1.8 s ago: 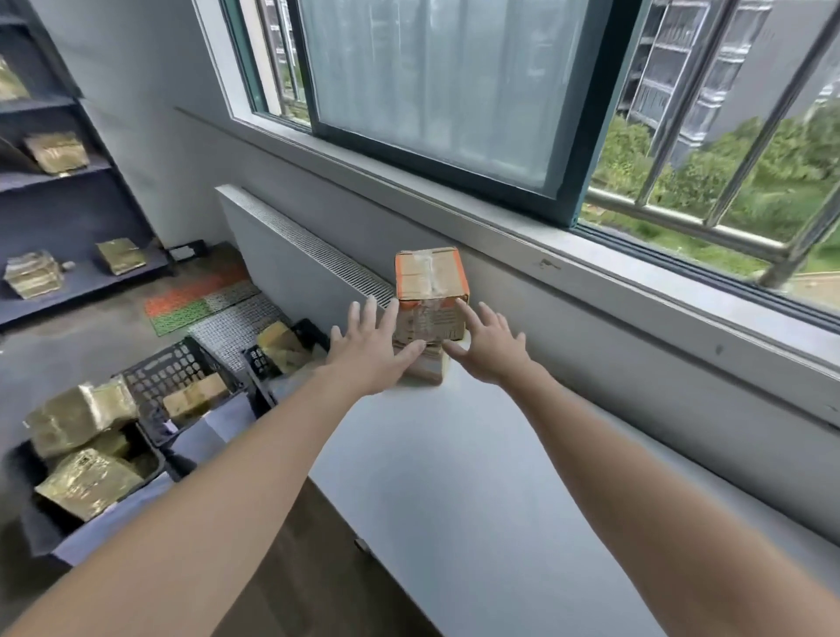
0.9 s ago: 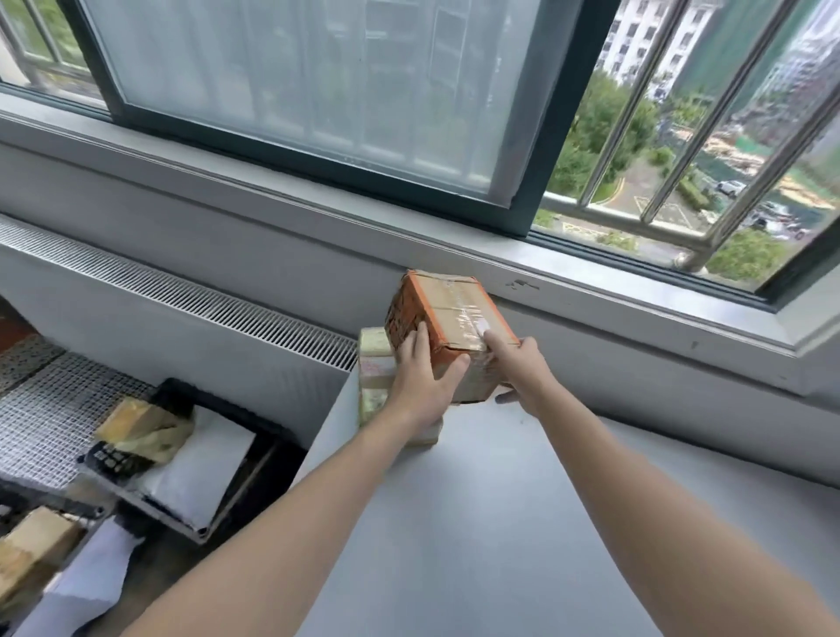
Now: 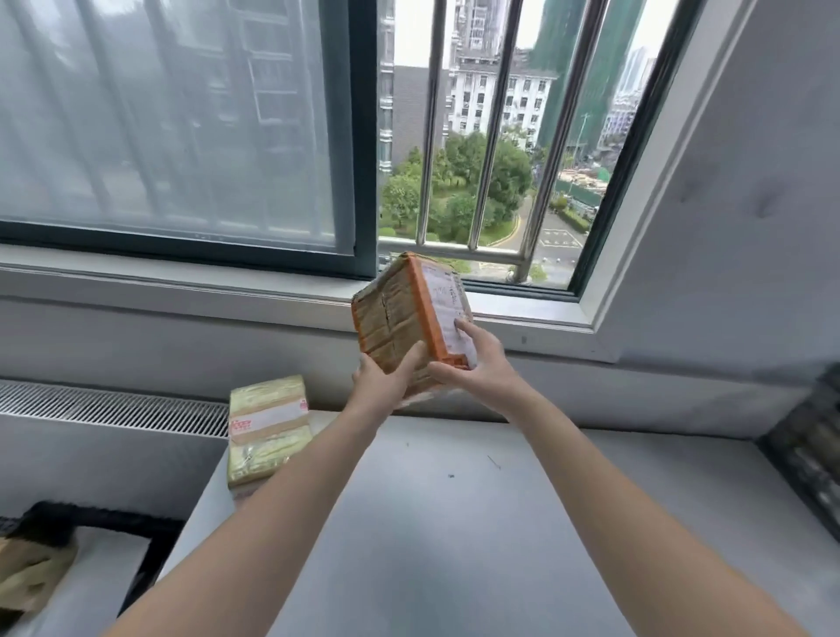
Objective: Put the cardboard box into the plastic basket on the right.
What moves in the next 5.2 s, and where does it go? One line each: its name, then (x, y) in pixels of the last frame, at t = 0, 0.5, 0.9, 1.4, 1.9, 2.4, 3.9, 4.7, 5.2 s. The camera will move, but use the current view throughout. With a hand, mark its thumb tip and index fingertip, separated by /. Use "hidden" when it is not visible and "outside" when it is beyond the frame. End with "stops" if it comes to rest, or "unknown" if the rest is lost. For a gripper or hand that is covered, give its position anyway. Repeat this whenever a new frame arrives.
orange and brown cardboard box: (412, 323) (465, 333) (462, 322) (484, 319) (480, 348) (481, 443) (509, 456) (503, 427) (471, 415)
left hand: (423, 340)/(380, 348) (461, 358)/(451, 333) (453, 339)/(434, 310) (453, 360)/(442, 317) (441, 338)/(421, 329) (467, 419)/(452, 391) (493, 481)/(455, 409) (479, 444)/(443, 377) (425, 415)/(412, 363)
right hand: (425, 362)/(449, 324) (490, 342)/(504, 315) (486, 326)/(505, 301) (496, 313)/(543, 264) (516, 332)/(547, 314) (500, 437)/(531, 427) (518, 465)/(549, 423) (524, 440)/(543, 379) (531, 402)/(515, 365)

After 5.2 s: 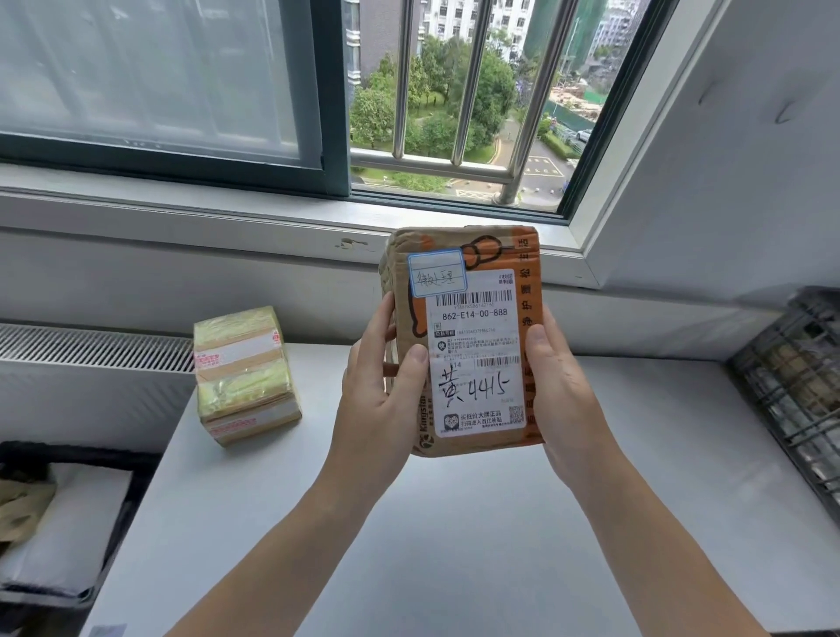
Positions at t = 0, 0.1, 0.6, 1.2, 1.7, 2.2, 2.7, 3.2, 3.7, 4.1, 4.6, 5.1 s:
orange and brown cardboard box: (465, 341) (457, 340) (533, 344) outside outside outside outside outside outside outside outside outside
left hand: (413, 343)/(397, 285) (406, 340)/(389, 282) (488, 336)/(479, 284) outside outside outside outside outside outside outside outside outside
right hand: (531, 326)/(513, 287) (525, 326)/(507, 285) (596, 335)/(579, 302) outside outside outside outside outside outside outside outside outside

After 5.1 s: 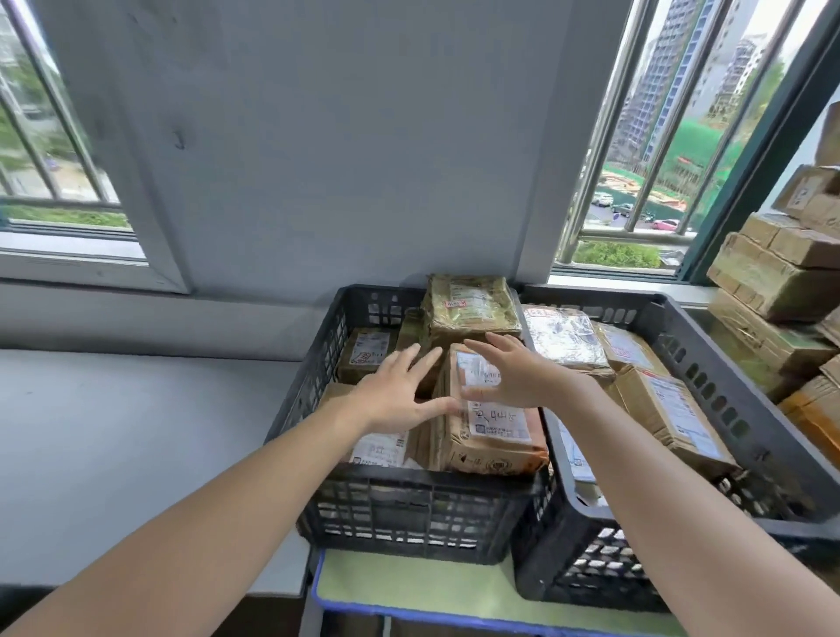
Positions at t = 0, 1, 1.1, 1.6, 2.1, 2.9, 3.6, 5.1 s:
left hand: (459, 401)/(437, 346) outside outside outside outside outside outside outside
right hand: (458, 393)/(463, 336) outside outside outside outside outside outside outside

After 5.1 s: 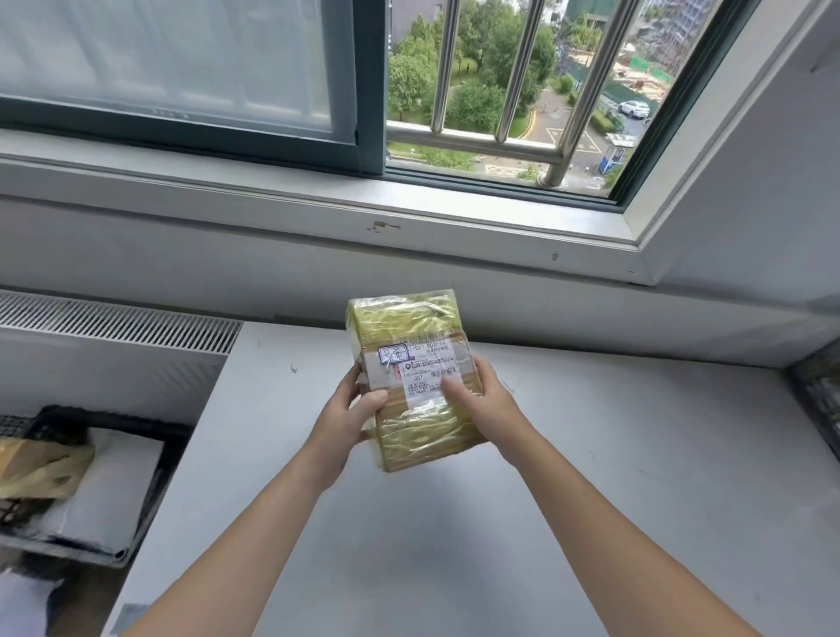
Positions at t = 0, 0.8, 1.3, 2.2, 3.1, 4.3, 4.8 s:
yellow tape-wrapped cardboard box: (416, 378) (474, 283) (480, 268) (468, 273) outside outside outside
left hand: (389, 393)/(390, 360) (464, 317)/(438, 256) (466, 310)/(438, 234) (433, 278)/(422, 219) outside outside outside
right hand: (441, 378)/(448, 355) (499, 282)/(548, 245) (517, 279)/(563, 224) (544, 244)/(541, 237) outside outside outside

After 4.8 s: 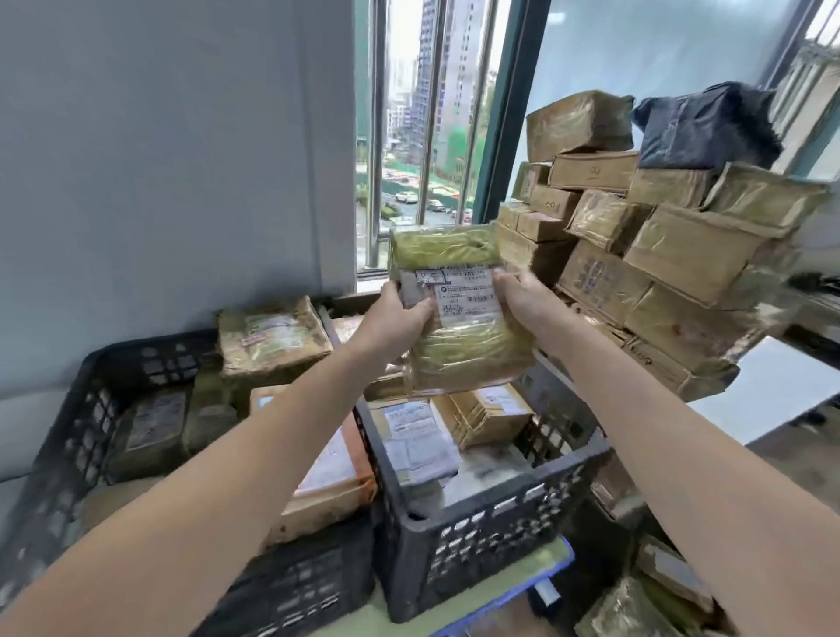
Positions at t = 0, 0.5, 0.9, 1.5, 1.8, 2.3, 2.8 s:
yellow tape-wrapped cardboard box: (458, 309) (472, 349) (499, 388) (515, 371) (490, 325) (462, 308) (458, 306)
left hand: (432, 296)/(416, 294) (453, 337)/(428, 340) (493, 392)/(462, 371) (523, 372)/(477, 340) (519, 357)/(462, 301) (465, 323)/(450, 288) (466, 328)/(448, 290)
right hand: (494, 266)/(499, 278) (472, 303)/(489, 295) (484, 355)/(508, 323) (498, 336)/(507, 302) (486, 309)/(491, 287) (473, 336)/(457, 295) (471, 339)/(448, 293)

